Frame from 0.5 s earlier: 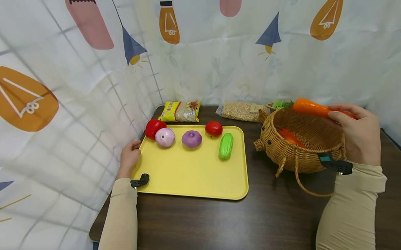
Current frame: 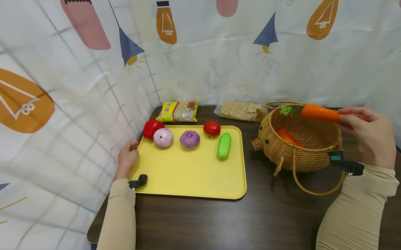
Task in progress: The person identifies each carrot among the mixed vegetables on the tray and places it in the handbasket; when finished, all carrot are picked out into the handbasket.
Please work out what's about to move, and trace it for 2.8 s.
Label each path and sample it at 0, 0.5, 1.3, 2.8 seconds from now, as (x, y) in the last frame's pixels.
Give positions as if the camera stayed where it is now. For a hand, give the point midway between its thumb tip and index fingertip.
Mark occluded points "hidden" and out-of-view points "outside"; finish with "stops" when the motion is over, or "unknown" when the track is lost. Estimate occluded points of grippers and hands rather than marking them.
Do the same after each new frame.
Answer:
orange toy carrot with green leaves: (325, 114) (309, 117) (295, 124) (299, 135)
right hand: (336, 111) (313, 114) (297, 119) (286, 111)

